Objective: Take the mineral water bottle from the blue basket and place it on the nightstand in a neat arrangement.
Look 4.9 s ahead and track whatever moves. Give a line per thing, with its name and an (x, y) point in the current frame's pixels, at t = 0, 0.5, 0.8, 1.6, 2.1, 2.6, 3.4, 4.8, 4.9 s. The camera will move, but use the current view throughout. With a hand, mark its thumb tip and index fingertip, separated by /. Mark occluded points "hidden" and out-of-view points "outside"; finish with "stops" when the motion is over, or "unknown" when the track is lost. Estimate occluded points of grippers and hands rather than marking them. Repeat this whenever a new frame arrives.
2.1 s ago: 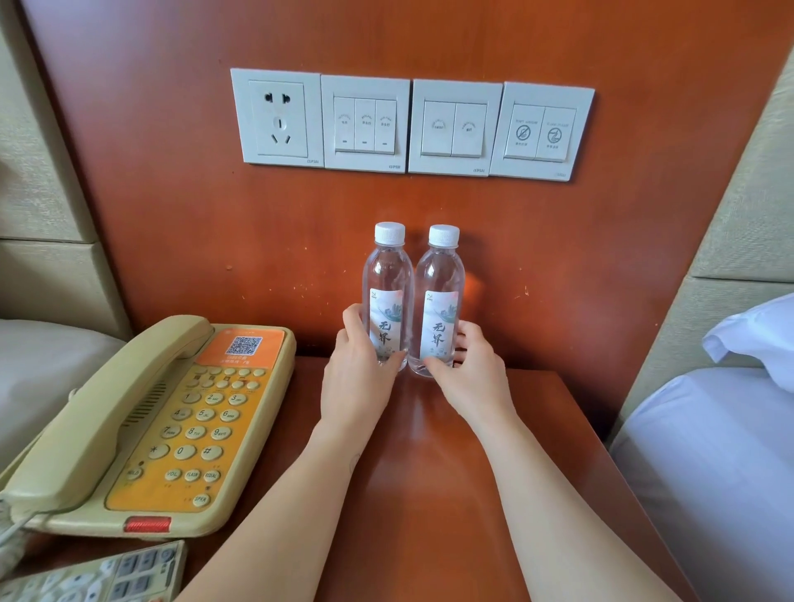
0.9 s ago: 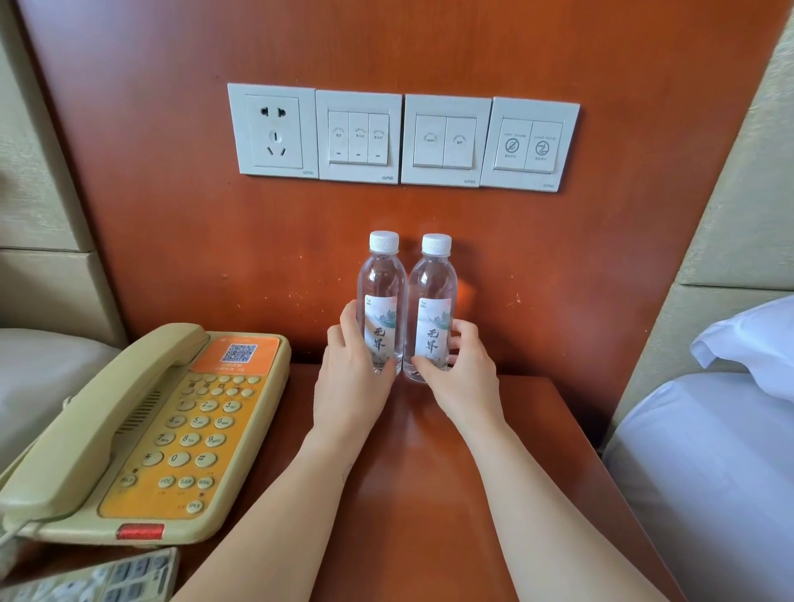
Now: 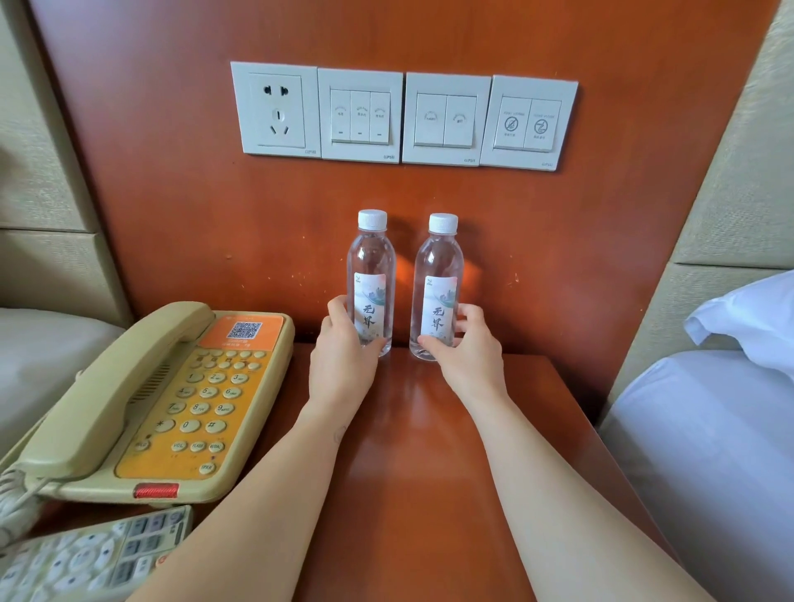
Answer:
clear water bottle with white cap: (437, 287) (429, 285) (428, 285) outside hidden hidden hidden hidden hidden
left hand: (384, 337)/(350, 300) (396, 337)/(362, 300) (408, 342)/(354, 293) outside unknown
right hand: (421, 336)/(450, 308) (411, 336)/(439, 307) (407, 336)/(446, 301) outside unknown

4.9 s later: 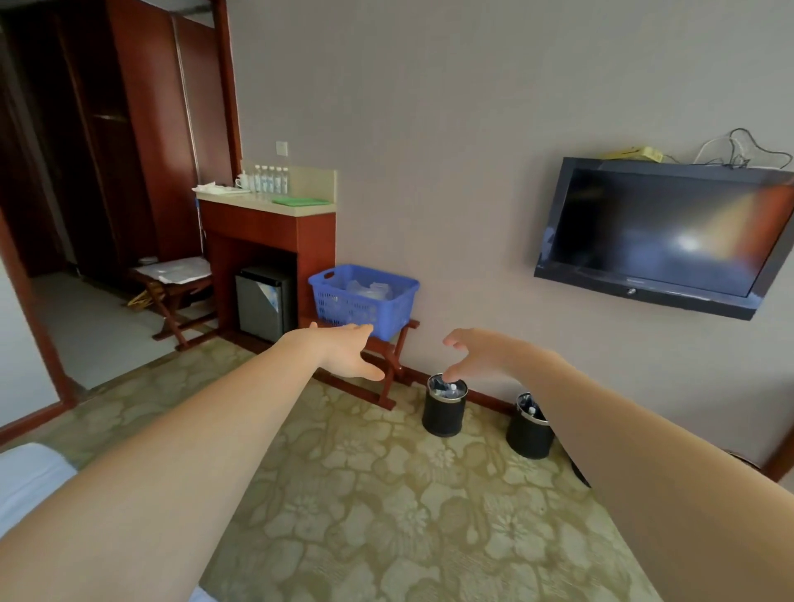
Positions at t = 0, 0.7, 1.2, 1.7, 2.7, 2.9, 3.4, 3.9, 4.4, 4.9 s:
clear plastic bag: (370, 290) (370, 290) (370, 290) (370, 290) (370, 290) (370, 290) (370, 290) (372, 318) (379, 321) (379, 322)
left hand: (387, 367)/(372, 319) (360, 286)/(349, 264) (357, 260)/(347, 245) (342, 249)/(331, 238) (342, 246)/(338, 241) (349, 258)/(346, 256) (355, 287)/(356, 289) (360, 311)/(364, 312) (366, 319)/(374, 315) (362, 320)/(363, 316)
right hand: (445, 375)/(446, 338) (386, 293)/(387, 275) (381, 264)/(379, 252) (363, 252)/(361, 243) (353, 249)/(355, 246) (358, 258)/(360, 258) (363, 286)/(365, 289) (364, 315)/(367, 319) (372, 317)/(376, 319) (374, 320)/(378, 321)

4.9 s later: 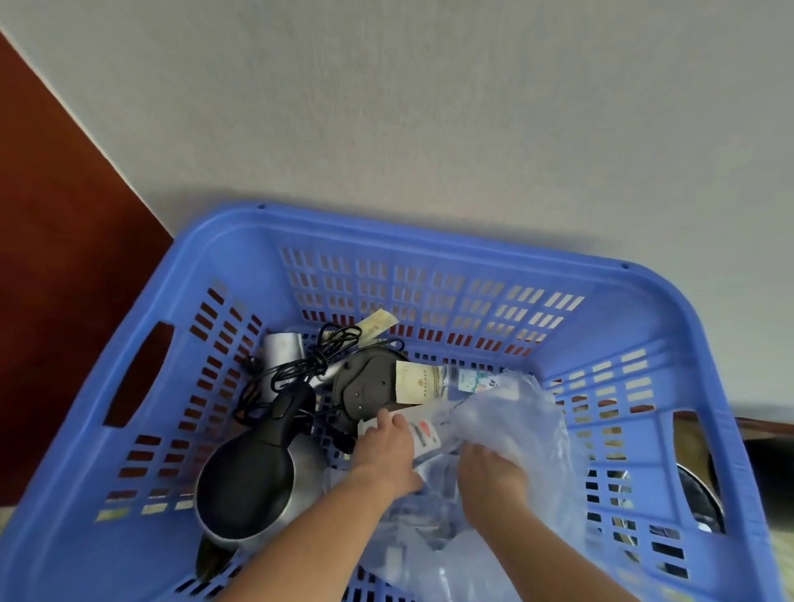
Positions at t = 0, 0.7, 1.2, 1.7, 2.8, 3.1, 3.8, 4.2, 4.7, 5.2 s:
clear water bottle with white cap: (422, 434) (296, 239) hidden hidden hidden hidden hidden hidden hidden hidden
clear plastic bag: (502, 484) (457, 481) hidden hidden hidden hidden hidden hidden hidden hidden
left hand: (419, 477)/(396, 424) (310, 301)/(248, 275) unknown
right hand: (474, 472)/(474, 444) (391, 368)/(384, 314) unknown

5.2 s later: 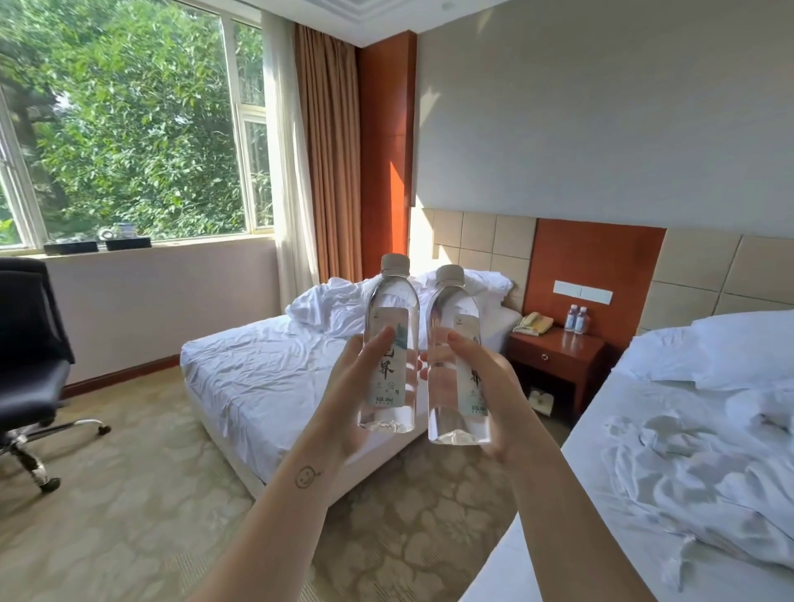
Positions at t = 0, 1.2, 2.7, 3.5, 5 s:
clear water bottle with white cap: (390, 345) (456, 270) (546, 258) (577, 271) (559, 325)
clear water bottle with white cap: (455, 357) (476, 262) (556, 247) (584, 260) (586, 329)
left hand: (398, 333)/(398, 339) (456, 251)/(459, 256) (543, 242)/(545, 246) (575, 258)/(576, 259) (563, 327)/(558, 318)
right hand: (441, 336)/(425, 340) (470, 249)/(465, 256) (552, 242)/(556, 244) (581, 258)/(587, 257) (581, 332)/(589, 326)

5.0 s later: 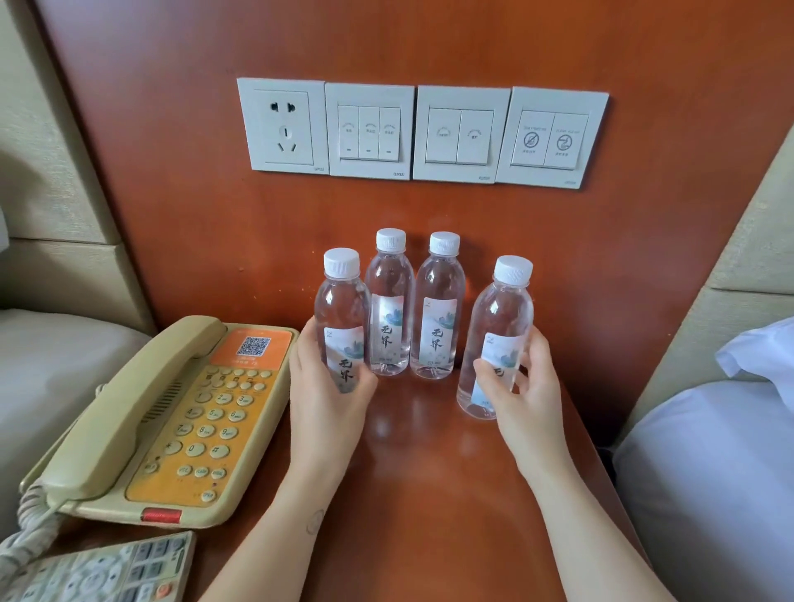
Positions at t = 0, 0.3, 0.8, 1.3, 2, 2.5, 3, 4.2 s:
clear water bottle with white cap: (344, 325) (331, 305) (342, 296) (367, 297) (363, 297) (363, 295) (363, 295) hidden
clear water bottle with white cap: (498, 339) (498, 321) (491, 311) (517, 315) (516, 314) (519, 313) (519, 313) hidden
left hand: (370, 363)/(330, 312) (348, 342)/(311, 296) (357, 331)/(327, 288) (388, 342)/(334, 281) (385, 346)/(347, 275) (401, 346)/(356, 285) outside unknown
right hand: (476, 366)/(507, 318) (478, 343)/(514, 309) (472, 335)/(508, 302) (496, 332)/(536, 300) (499, 336)/(531, 313) (529, 336)/(570, 307) outside unknown

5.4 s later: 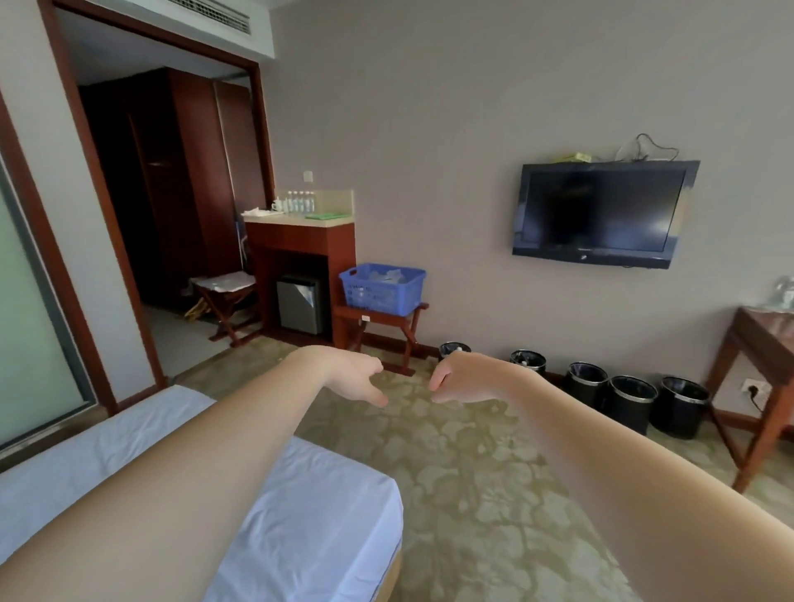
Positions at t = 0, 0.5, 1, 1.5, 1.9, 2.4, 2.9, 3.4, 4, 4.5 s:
left hand: (391, 398)/(382, 361) (445, 323)/(438, 307) (443, 287)/(432, 278) (414, 256)/(407, 251) (411, 250)/(404, 247) (392, 248)/(386, 245) (376, 253)/(374, 253) (380, 271)/(380, 273) (374, 301)/(376, 305) (374, 306)/(377, 309)
right hand: (432, 397)/(428, 398) (464, 319)/(463, 322) (455, 285)/(453, 286) (430, 259)/(430, 260) (429, 247)/(428, 249) (407, 245)/(407, 248) (391, 251)/(392, 254) (390, 267)/(390, 270) (383, 302)/(385, 306) (382, 308)/(386, 312)

